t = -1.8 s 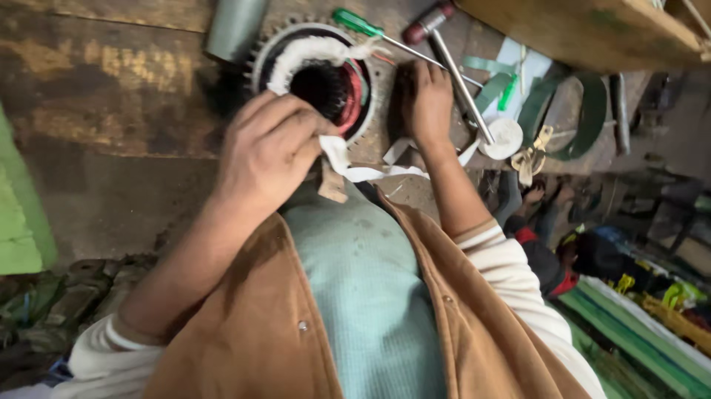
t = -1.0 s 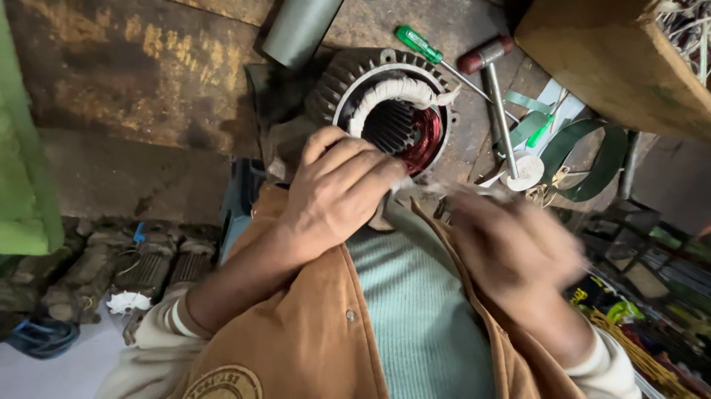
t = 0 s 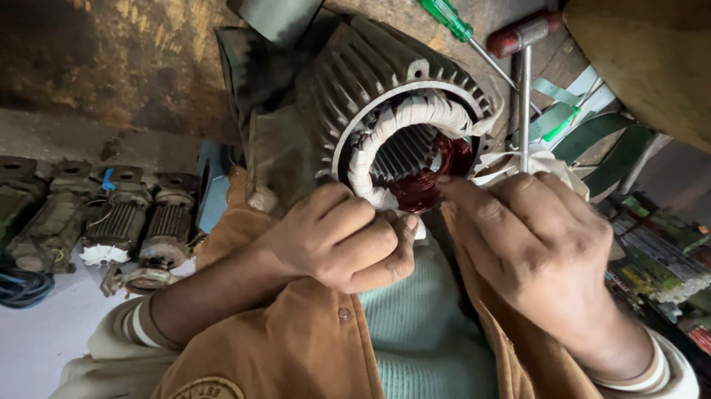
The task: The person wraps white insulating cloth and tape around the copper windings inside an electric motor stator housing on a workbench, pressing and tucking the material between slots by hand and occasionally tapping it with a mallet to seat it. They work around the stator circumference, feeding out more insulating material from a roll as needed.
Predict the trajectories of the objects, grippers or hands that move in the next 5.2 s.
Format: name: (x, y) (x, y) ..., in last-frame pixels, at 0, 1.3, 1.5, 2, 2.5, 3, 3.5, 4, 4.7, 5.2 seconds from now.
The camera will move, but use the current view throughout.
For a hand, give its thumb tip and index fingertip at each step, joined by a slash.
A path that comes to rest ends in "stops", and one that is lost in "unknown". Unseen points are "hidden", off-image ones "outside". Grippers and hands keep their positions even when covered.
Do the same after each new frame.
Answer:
finned motor stator with copper windings: (398, 127) (401, 129) (401, 130) (397, 124) (398, 122) (398, 123) (402, 121) (402, 128) (433, 166) (429, 173)
white cloth tape strip: (511, 164) (494, 123) (506, 127) (499, 119) (497, 120) (496, 121) (513, 132) (552, 158) (456, 263) (451, 263)
left hand: (394, 210)/(381, 246) (401, 214)/(388, 246) (399, 214)/(386, 246) (402, 209)/(384, 243) (401, 208)/(384, 243) (403, 210)/(384, 243) (398, 208)/(383, 240) (403, 222)/(399, 245) (435, 251)/(447, 243) (439, 251)/(438, 241)
right hand: (463, 207)/(446, 181) (455, 206)/(440, 178) (448, 203)/(422, 166) (447, 183)/(416, 147) (451, 176)/(424, 150) (446, 176)/(422, 150) (444, 180)/(425, 164) (445, 209)/(425, 182) (417, 288)/(442, 290) (422, 327)/(417, 321)

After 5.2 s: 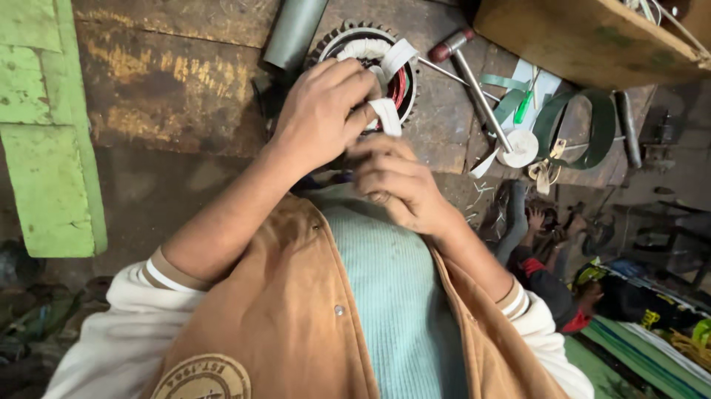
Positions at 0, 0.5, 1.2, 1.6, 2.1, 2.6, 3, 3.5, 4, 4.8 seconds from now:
finned motor stator with copper windings: (364, 73) (359, 81) (367, 77) (376, 79) (380, 79) (365, 68) (360, 57) stops
white cloth tape strip: (386, 113) (417, 144) (470, 195) (455, 186) (450, 176) (413, 142) (356, 119) (355, 121) stops
red-tipped mallet with metal handle: (471, 82) (471, 82) (471, 82) (471, 82) (471, 82) (462, 53) (492, 38) (503, 143) (524, 62) (428, 72)
left hand: (376, 107)/(369, 93) (395, 94)/(386, 78) (386, 126)/(384, 115) (396, 125)/(396, 120) (427, 39)/(398, 1) (351, 126)/(356, 132) (320, 98)/(335, 119) (328, 102)/(338, 117) (331, 103)/(342, 118) (329, 107)/(348, 124)

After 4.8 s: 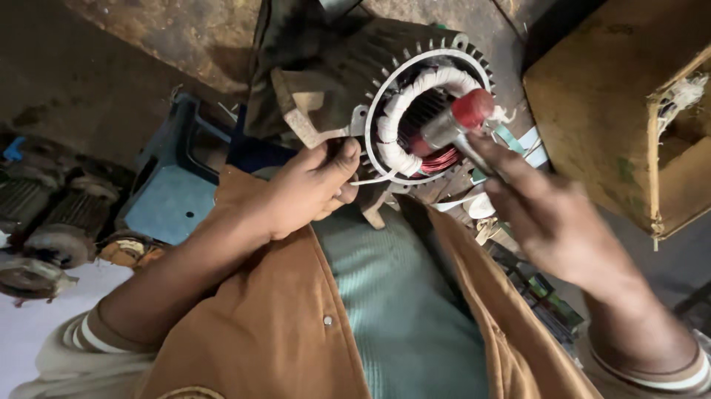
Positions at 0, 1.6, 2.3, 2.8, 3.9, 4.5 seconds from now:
finned motor stator with copper windings: (417, 111) hidden (412, 136) stops
white cloth tape strip: (373, 181) (334, 152) (387, 189) (366, 297) (355, 247) (414, 186)
red-tipped mallet with metal handle: (467, 142) (504, 192) stops
left hand: (354, 144)/(362, 166) (322, 84)/(323, 126) (380, 192)/(395, 165) (358, 244)/(380, 223) (339, 215)/(359, 202) (372, 179)/(397, 156)

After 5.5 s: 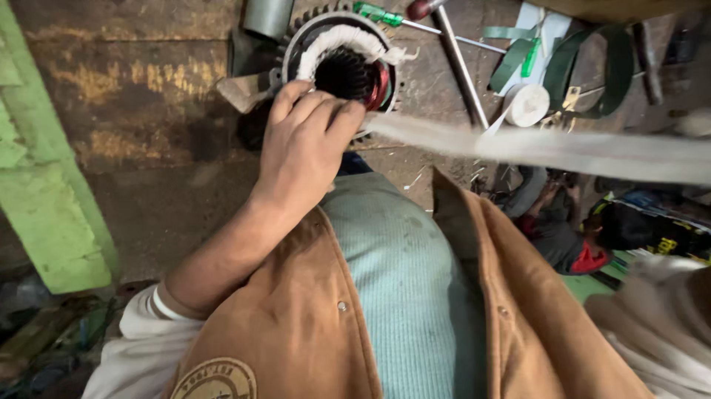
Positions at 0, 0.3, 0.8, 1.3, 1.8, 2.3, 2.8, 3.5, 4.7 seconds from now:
finned motor stator with copper windings: (339, 73) (341, 72) (341, 76) (334, 58) (333, 57) (334, 57) (330, 51) (318, 50) (333, 49)
white cloth tape strip: (417, 144) (429, 155) (380, 135) (397, 117) (410, 55) (369, 127) (478, 19) outside (482, 2)
left hand: (347, 121)/(356, 107) (344, 125)/(351, 116) (334, 131)/(345, 120) (347, 121)/(358, 104) (356, 133)/(359, 112) (360, 126)/(354, 146) (360, 132)/(358, 137) (351, 113)/(340, 101) (341, 83)/(360, 73)

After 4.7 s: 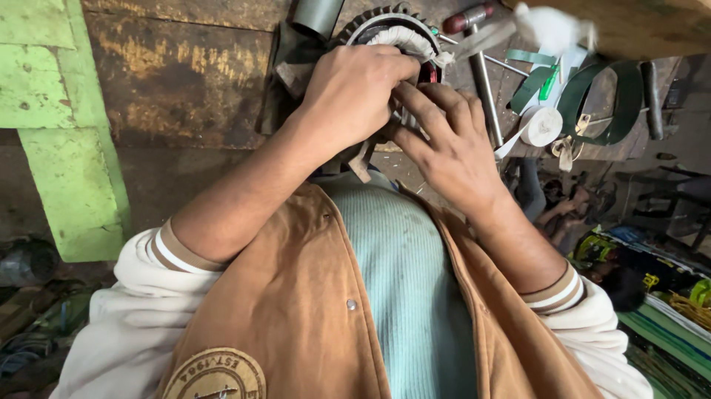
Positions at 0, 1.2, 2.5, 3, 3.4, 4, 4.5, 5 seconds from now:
finned motor stator with copper windings: (389, 53) (387, 58) (389, 74) (389, 70) (396, 71) (404, 72) (384, 58) (391, 58)
white cloth tape strip: (533, 27) (412, 92) (480, 202) (484, 179) (466, 163) (462, 144) (430, 154) (400, 123)
red-tipped mallet with metal handle: (480, 69) (480, 69) (480, 69) (480, 69) (480, 69) (480, 69) (483, 50) (500, 29)
left hand: (389, 85)/(409, 78) (384, 89)/(393, 84) (426, 94)/(417, 71) (395, 118)/(397, 87) (411, 123)/(413, 110) outside (369, 142)/(386, 153) (379, 127)/(392, 145)
right hand: (409, 146)/(395, 127) (429, 136)/(408, 124) (666, 244)/(693, 229) (560, 251)/(538, 244) (506, 236)/(505, 223) (503, 206)/(505, 195) (470, 67)/(474, 59) (506, 54)/(504, 15)

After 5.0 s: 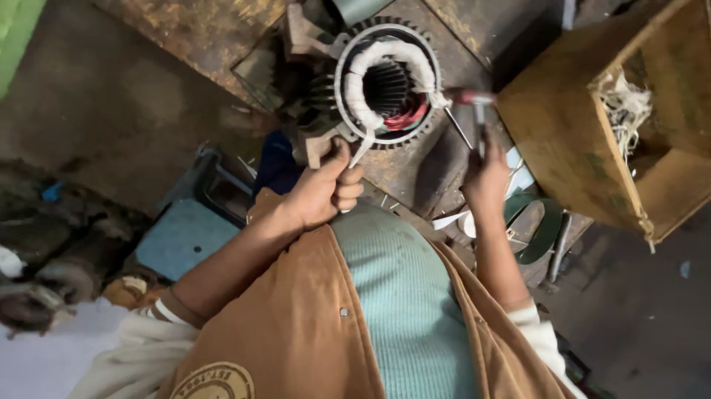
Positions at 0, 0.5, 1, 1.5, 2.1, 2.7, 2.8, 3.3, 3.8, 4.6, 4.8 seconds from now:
finned motor stator with copper windings: (384, 84) (390, 89) (391, 90) (385, 103) (386, 108) (374, 81) (369, 74) (361, 76) (364, 79) (357, 83) (357, 83)
white cloth tape strip: (362, 150) (368, 160) (366, 164) (359, 179) (360, 183) (343, 150) (329, 136) (324, 138) (354, 136) (311, 188) (314, 186)
red-tipped mallet with metal handle: (480, 122) (459, 209) (441, 115) (410, 105) (406, 106) (488, 110) (491, 116) (486, 158) stops
left hand: (342, 142)/(344, 165) (355, 153)/(349, 175) (349, 158)/(351, 177) (344, 170)/(350, 188) (343, 176)/(343, 200) (287, 142)/(311, 170) (286, 123)/(296, 149) (328, 170)/(324, 164) (348, 129)/(347, 104) (295, 173)/(310, 164) (288, 178)/(305, 171)
right hand: (475, 146)/(488, 114) (448, 202)/(426, 171) (465, 160)/(455, 138) (441, 157)/(428, 124) (449, 170)/(433, 131) (487, 137)/(497, 110) (487, 140)/(498, 115) (438, 162)/(430, 149) (381, 101)/(365, 127) (294, 246)/(308, 238) (315, 183)/(334, 158)

